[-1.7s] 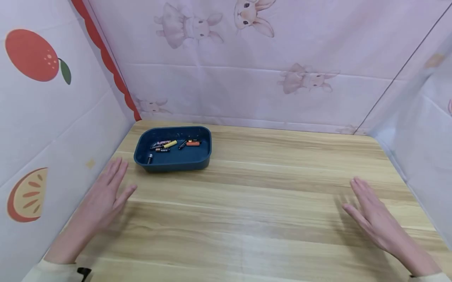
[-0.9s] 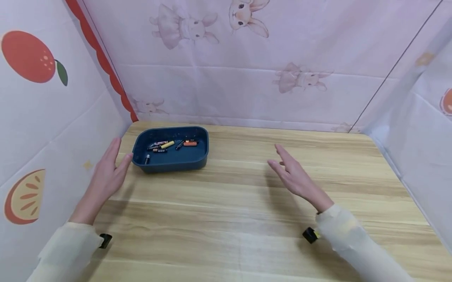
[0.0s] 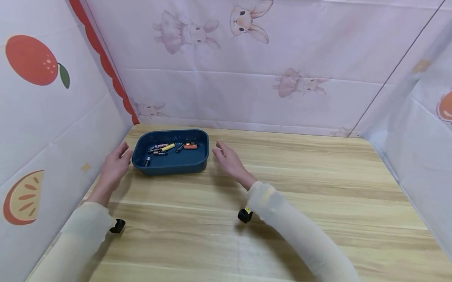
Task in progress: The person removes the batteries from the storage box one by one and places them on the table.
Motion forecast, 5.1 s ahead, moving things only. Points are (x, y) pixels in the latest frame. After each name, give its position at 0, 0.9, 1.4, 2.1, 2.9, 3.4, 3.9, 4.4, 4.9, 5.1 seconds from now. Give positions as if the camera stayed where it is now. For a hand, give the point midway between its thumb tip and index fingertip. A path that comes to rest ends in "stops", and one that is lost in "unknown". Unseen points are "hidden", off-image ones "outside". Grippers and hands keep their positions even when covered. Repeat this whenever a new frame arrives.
dark blue storage box: (171, 151) (172, 151) (173, 155) (174, 166) (176, 180) (181, 192) (186, 199) (189, 206) stops
left hand: (127, 143) (132, 145) (132, 149) (133, 158) (133, 172) unknown
right hand: (212, 143) (204, 144) (204, 149) (208, 162) (213, 179) (220, 187) (226, 195) (230, 202) (230, 200) (230, 194)

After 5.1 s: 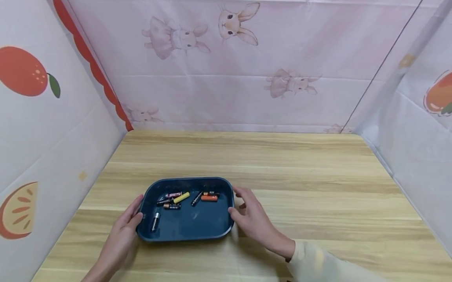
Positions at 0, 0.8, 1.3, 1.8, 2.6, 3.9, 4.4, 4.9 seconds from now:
orange battery: (209, 198) (209, 198) (206, 198) (202, 201) (194, 197) (242, 157) (265, 154) (262, 172)
right hand: (226, 196) (204, 190) (205, 201) (206, 203) (191, 200) (237, 162) (260, 160) (257, 174)

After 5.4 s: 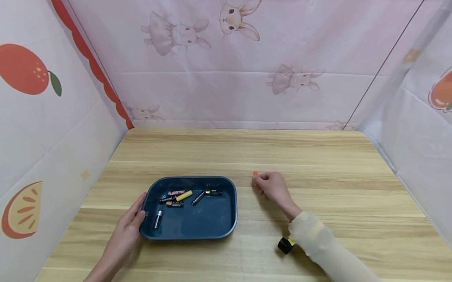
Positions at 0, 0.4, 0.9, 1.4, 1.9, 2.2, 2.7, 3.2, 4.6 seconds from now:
black battery with gold tip: (213, 193) (213, 193) (213, 193) (213, 193) (213, 193) (213, 193) (210, 193) (207, 194) (216, 164)
right hand: (251, 181) (248, 182) (249, 182) (248, 182) (236, 165) (213, 176) (209, 193) (209, 200) (212, 166)

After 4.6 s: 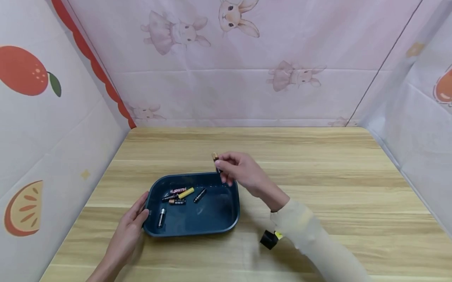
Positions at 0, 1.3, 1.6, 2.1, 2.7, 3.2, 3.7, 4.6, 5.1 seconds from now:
black battery with gold tip: (217, 162) (267, 173) (264, 175) (262, 176) stops
right hand: (212, 164) (260, 174) (258, 175) (258, 180) (257, 179) (242, 156) (202, 169) (195, 194) (195, 200)

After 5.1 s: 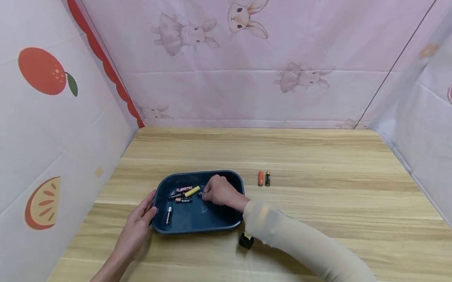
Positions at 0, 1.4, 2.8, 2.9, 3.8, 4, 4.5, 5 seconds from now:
black battery with white lettering: (203, 194) (279, 148) (277, 179) stops
right hand: (202, 199) (273, 152) (273, 183) (273, 183) (274, 185) (275, 179) (257, 158) (213, 158)

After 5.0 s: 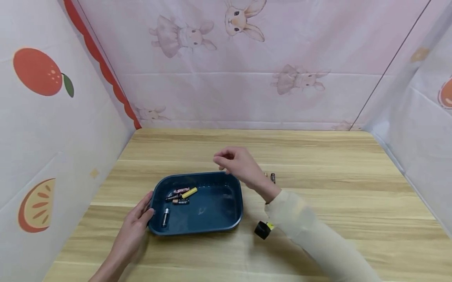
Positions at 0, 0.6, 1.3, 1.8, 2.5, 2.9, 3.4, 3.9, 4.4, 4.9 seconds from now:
black battery with copper top: (181, 201) (181, 201) (180, 201) (179, 205) (173, 176) (212, 143) (261, 139) (283, 161) (284, 179) (281, 181)
right hand: (211, 159) (180, 190) (178, 200) (180, 207) (173, 181) (209, 148) (257, 144) (278, 165) (280, 181) (277, 184)

